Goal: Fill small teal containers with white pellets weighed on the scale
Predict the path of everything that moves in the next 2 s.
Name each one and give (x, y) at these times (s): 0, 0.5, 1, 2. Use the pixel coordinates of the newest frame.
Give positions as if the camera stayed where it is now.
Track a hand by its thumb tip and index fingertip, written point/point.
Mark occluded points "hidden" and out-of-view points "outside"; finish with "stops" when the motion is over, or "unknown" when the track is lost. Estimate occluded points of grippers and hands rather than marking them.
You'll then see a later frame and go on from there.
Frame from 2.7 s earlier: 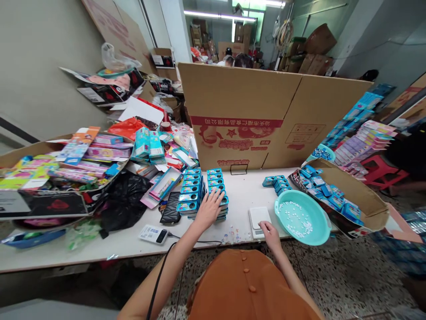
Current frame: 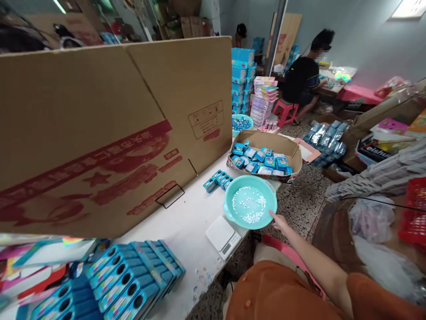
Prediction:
teal basin of white pellets: (250, 202) (259, 205) (339, 235) (392, 159)
white power bank with cable: hidden hidden (242, 234) (326, 176)
right hand: (268, 212)/(270, 218) (273, 218)/(271, 216) (347, 269)/(347, 266) (395, 182)/(391, 186)

